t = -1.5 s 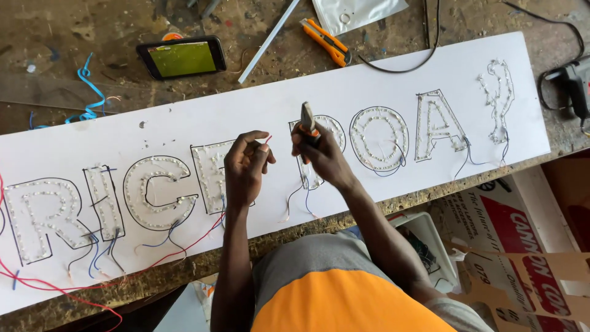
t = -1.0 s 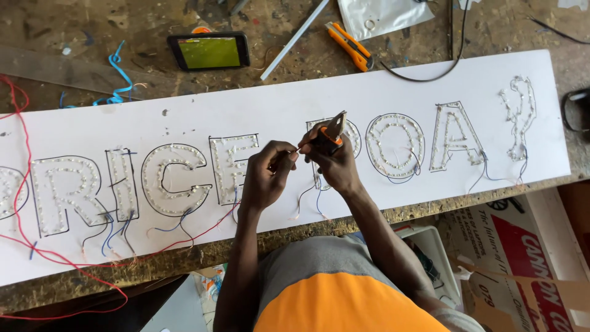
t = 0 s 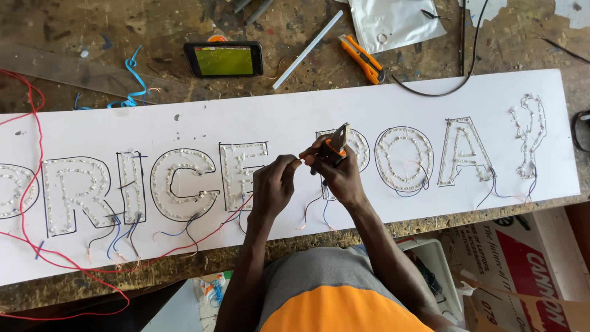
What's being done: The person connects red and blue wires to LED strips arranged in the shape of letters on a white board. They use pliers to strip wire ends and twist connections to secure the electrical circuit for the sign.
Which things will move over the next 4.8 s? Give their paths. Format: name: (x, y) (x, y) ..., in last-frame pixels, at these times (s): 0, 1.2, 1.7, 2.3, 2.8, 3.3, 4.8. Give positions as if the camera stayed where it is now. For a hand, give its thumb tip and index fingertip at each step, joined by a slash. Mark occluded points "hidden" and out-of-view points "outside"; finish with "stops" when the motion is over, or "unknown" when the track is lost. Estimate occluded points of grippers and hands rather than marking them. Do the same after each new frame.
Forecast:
orange and black pliers: (336, 147) (371, 166) (384, 173) (408, 173) (370, 179) (337, 191) (284, 194)
long red wire: (232, 216) (252, 217) (272, 222) (267, 212) (258, 234) (258, 250) (216, 249)
left hand: (296, 162)/(298, 165) (317, 175)/(320, 178) (335, 182)/(336, 184) (324, 181)/(325, 178) (334, 190)/(338, 186) (341, 181)/(342, 167) (259, 173)/(259, 175)
right hand: (303, 159)/(312, 148) (342, 167)/(350, 159) (358, 174)/(364, 165) (389, 169)/(393, 161) (349, 182)/(353, 172) (318, 195)/(317, 185) (274, 208)/(269, 189)

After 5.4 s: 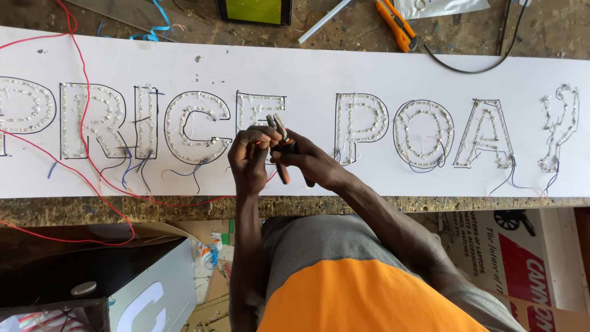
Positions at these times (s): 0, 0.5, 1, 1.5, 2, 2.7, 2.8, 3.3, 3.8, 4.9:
orange and black pliers: (283, 144) (273, 153) (267, 139) (260, 147) (263, 148) (260, 140) (264, 140) (273, 137) (288, 145) (382, 84)
long red wire: (219, 197) (216, 199) (212, 194) (206, 202) (207, 200) (218, 185) (220, 186) (224, 184) (228, 177) (263, 163)
left hand: (266, 139)/(269, 142) (255, 145)/(275, 133) (243, 132)/(259, 135) (236, 134)/(254, 136) (237, 145)/(254, 147) (228, 130)/(243, 130) (233, 128)/(247, 130) (240, 122)/(254, 126) (250, 111)/(265, 110) (325, 133)/(339, 126)
right hand: (273, 158)/(271, 134) (273, 166)/(262, 152) (263, 160)/(251, 137) (260, 167)/(248, 145) (256, 169)/(246, 147) (250, 148)/(249, 138) (252, 148)/(253, 137) (262, 153)/(263, 137) (277, 161)/(270, 132) (381, 92)/(386, 73)

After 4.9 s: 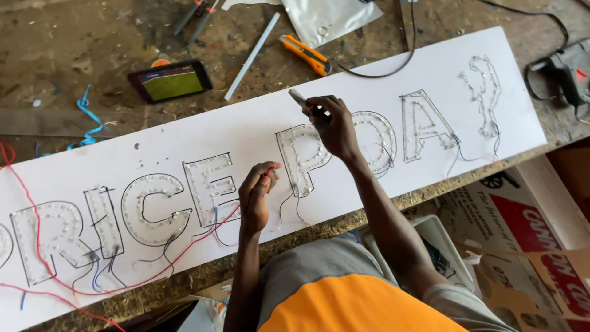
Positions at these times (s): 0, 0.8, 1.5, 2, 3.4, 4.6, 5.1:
orange and black pliers: (313, 108) (308, 73) stops
long red wire: (217, 226) (210, 265) (200, 289) (242, 236) (444, 184) (472, 191) (473, 183)
short black lead wire: (497, 148) (497, 148) (497, 148) hidden (499, 143) (518, 142) (521, 139)
left hand: (266, 178)/(279, 166) (264, 174)/(257, 157) (244, 190)/(248, 197) (307, 168)/(307, 175) (502, 143)/(507, 137) (543, 131)/(544, 116) (522, 146)/(521, 146)
right hand: (310, 119)/(307, 102) (271, 165)/(263, 166) (238, 191)/(237, 183) (328, 160)/(323, 161) (505, 154)/(501, 142) (535, 159)/(527, 151) (551, 149)/(548, 147)

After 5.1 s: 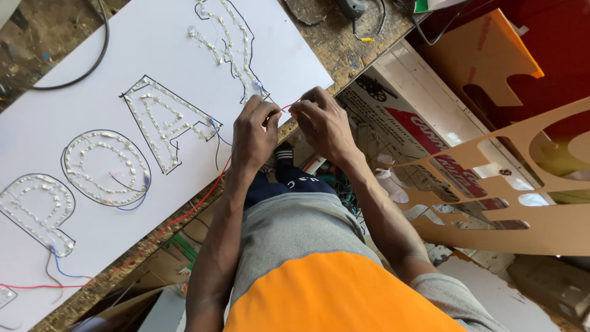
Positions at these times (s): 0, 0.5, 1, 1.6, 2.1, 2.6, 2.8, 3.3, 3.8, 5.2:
long red wire: (210, 192) (199, 188) (196, 182) (214, 172) (207, 185) (200, 191) (203, 197) (213, 194) (221, 183) (219, 184)
short black lead wire: (275, 104) (265, 111) hidden hidden hidden hidden hidden (275, 121) hidden hidden
left hand: (279, 112)/(279, 112) (271, 111)/(274, 107) (280, 115)/(279, 116) (266, 89)/(265, 90) (262, 91)/(267, 93) (262, 100)/(261, 103) (267, 104)/(266, 107) (272, 114)/(276, 114) (284, 112)/(286, 114) (286, 113)/(287, 112)
right hand: (298, 113)/(291, 112) (286, 105)/(285, 107) (285, 110)/(283, 111) (272, 96)/(275, 100) (270, 93)/(268, 92) (269, 106)/(261, 105) (274, 105)/(268, 107) (290, 129)/(280, 100) (288, 93)/(290, 95) (292, 101)/(287, 100)

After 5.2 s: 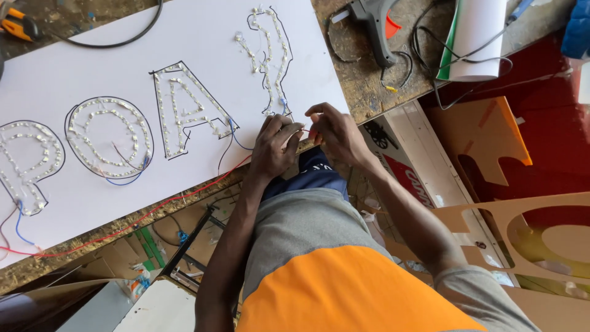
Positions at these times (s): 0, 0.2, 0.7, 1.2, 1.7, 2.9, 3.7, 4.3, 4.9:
long red wire: (217, 180) (217, 179) (217, 177) (217, 179) (219, 179) (210, 188) (214, 183) (201, 200) (158, 192)
short black lead wire: hidden hidden hidden hidden hidden hidden hidden (293, 127) (280, 128)
left hand: (302, 130)/(303, 129) (304, 130)/(303, 132) (304, 130)/(302, 132) (299, 126)/(299, 132) (298, 127)/(298, 131) (288, 123)/(291, 126) (290, 120)/(290, 124) (297, 132)/(296, 124) (224, 157)/(230, 151)
right hand: (311, 120)/(306, 118) (309, 136)/(308, 123) (311, 135)/(306, 131) (305, 133)/(305, 130) (309, 132)/(306, 127) (304, 113)/(301, 115) (295, 119)/(300, 127) (304, 132)/(298, 130) (307, 130)/(308, 133)

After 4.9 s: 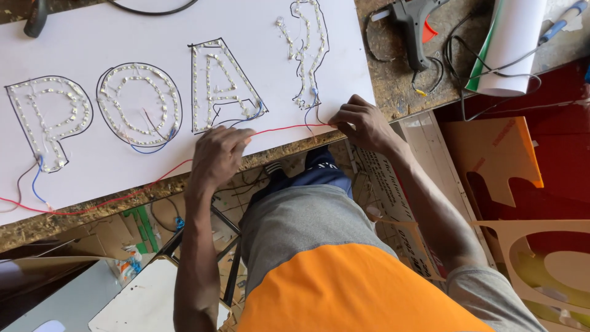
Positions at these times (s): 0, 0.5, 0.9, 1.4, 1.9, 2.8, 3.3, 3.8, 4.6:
long red wire: (180, 166) (174, 184) (156, 164) (219, 146) (208, 157) outside outside outside outside
left hand: (248, 140)/(254, 135) (237, 156)/(242, 148) (208, 147)/(220, 143) (194, 158)/(204, 152) (189, 172)/(194, 164) outside outside outside outside
right hand: (333, 123)/(334, 127) (327, 140)/(315, 126) (305, 126)/(298, 134) (313, 97)/(304, 97) (230, 117)/(223, 117) outside outside outside outside

